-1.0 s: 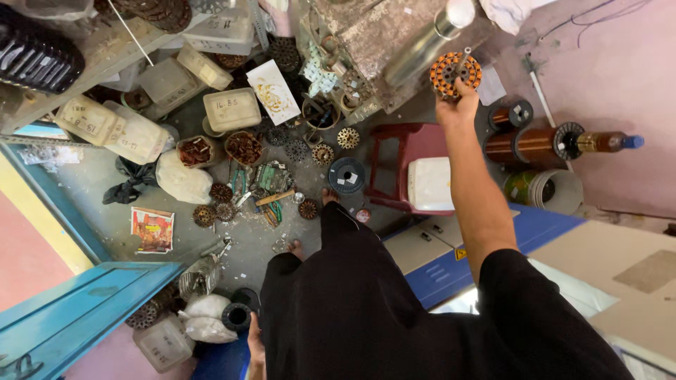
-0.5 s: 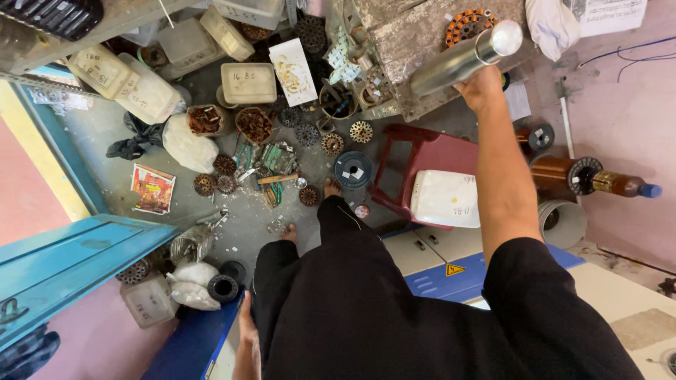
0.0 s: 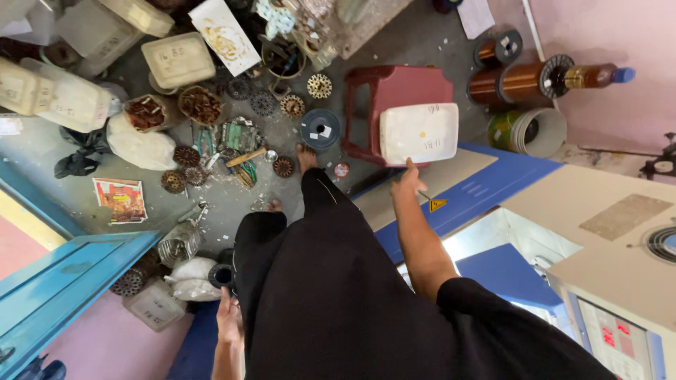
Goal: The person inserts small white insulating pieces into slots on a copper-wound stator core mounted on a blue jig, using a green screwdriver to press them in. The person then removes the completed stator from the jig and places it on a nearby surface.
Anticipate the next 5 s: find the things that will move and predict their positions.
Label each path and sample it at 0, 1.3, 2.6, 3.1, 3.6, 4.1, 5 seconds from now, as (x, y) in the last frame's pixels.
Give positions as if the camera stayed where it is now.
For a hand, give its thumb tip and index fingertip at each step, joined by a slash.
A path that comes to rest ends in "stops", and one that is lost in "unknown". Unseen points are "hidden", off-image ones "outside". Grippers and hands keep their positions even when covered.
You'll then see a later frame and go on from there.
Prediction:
white plastic box marked 11-BS: (418, 133) (269, 151) (200, 76) stops
left hand: (222, 284)/(248, 277) (255, 167)/(256, 165) (242, 259)/(244, 263) (256, 231)/(247, 228) (442, 372)/(441, 360) outside outside
right hand: (412, 148)/(418, 171) (301, 157)/(305, 143) (243, 109)/(246, 112) (375, 230)/(368, 224) outside/(415, 378) outside outside

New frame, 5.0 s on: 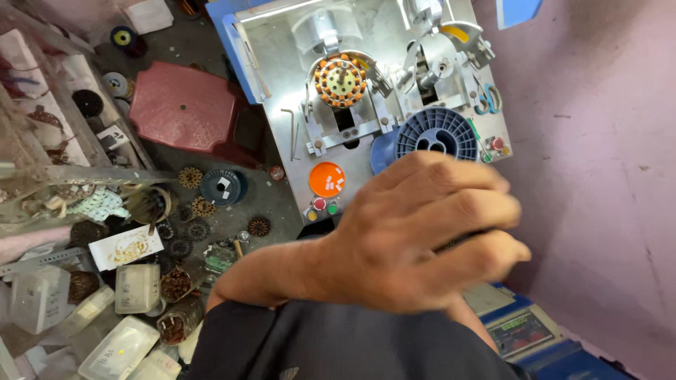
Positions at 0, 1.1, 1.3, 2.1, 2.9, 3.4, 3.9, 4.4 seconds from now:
stainless steel water bottle: hidden outside outside (183, 222) (240, 199) (256, 204) (266, 199) (291, 200)
left hand: (487, 249)/(482, 251) (72, 186)/(56, 184) (26, 180)/(10, 176) (179, 261)/(166, 250) (261, 188)/(239, 146) (279, 212)/(253, 143) (270, 189)/(239, 155) (290, 222)/(270, 183)
right hand: (366, 224)/(363, 213) (252, 197)/(253, 184) (217, 200)/(218, 187) (207, 259)/(168, 217) (256, 227)/(248, 168) (270, 230)/(272, 187) (270, 225)/(274, 179) (281, 236)/(282, 188)

